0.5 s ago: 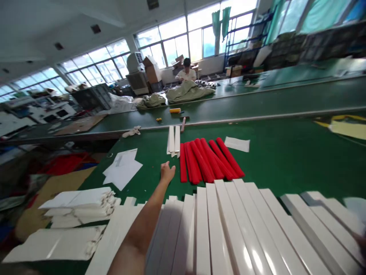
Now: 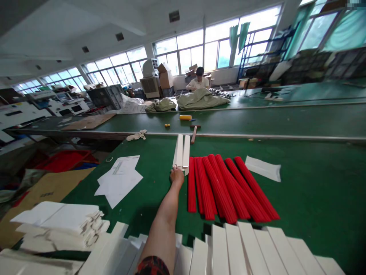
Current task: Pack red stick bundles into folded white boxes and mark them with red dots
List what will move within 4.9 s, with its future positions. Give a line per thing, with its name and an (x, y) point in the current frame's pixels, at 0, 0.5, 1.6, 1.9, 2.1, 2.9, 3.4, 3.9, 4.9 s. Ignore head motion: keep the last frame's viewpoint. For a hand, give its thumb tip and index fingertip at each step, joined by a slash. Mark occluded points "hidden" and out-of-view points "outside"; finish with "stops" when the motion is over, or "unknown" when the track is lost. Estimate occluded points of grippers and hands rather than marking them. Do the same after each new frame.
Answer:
long white box: (178, 152) (190, 192) (286, 263) outside hidden hidden hidden hidden hidden
red stick bundle: (256, 187) (256, 187) (255, 178) (276, 189) outside hidden hidden hidden hidden
left hand: (184, 170)/(180, 168) (181, 173)/(181, 190) (303, 273)/(244, 207) outside/(275, 227) outside/(324, 271) unknown

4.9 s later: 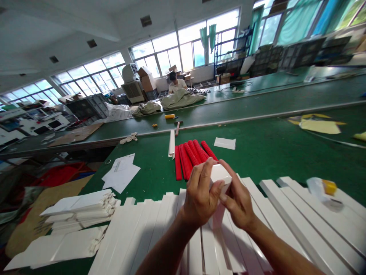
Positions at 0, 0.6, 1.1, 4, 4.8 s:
left hand: (221, 182)/(216, 161) (219, 175)/(222, 163) (221, 181)/(229, 169) (213, 176)/(214, 166) (215, 183)/(217, 164)
right hand: (219, 189)/(221, 162) (209, 187)/(217, 159) (208, 188)/(217, 159) (255, 169)/(254, 165) unknown

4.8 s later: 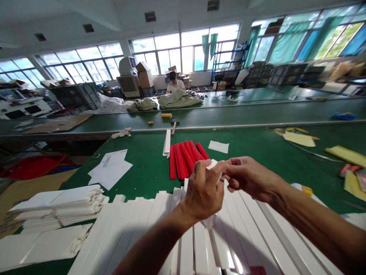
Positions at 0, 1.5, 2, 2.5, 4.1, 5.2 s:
long white box: (213, 194) (188, 208) (188, 208) (188, 208) hidden hidden
long white box: (168, 141) (168, 141) (166, 138) (183, 136) (204, 165) (232, 184)
red stick bundle: (202, 151) (202, 151) (202, 151) (202, 151) (224, 128) (226, 145)
left hand: (218, 181)/(223, 163) (165, 160)/(161, 159) (171, 151)/(168, 151) (169, 129)/(168, 138) (221, 175)/(204, 166) (235, 181)/(211, 160)

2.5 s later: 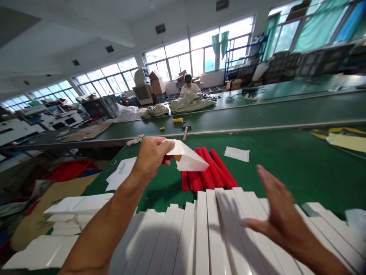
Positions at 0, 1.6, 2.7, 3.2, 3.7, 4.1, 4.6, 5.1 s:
long white box: (189, 158) (220, 200) (259, 241) (255, 229) (256, 233) (256, 240) (253, 240) (261, 246)
red stick bundle: (224, 168) (243, 137) (250, 168) (245, 203) (245, 200) hidden hidden hidden
left hand: (175, 144)/(174, 154) (243, 204)/(219, 188) (266, 217)/(229, 185) (264, 223)/(221, 185) (252, 211)/(235, 185) (241, 201)/(231, 184) (239, 205)/(238, 182) (244, 203)/(247, 189)

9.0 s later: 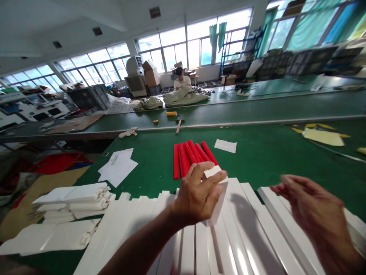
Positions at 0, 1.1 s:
long white box: (216, 196) (214, 206)
left hand: (217, 188)/(224, 174) (216, 199)/(223, 178)
right hand: (285, 177)/(286, 180) (220, 185)/(225, 187)

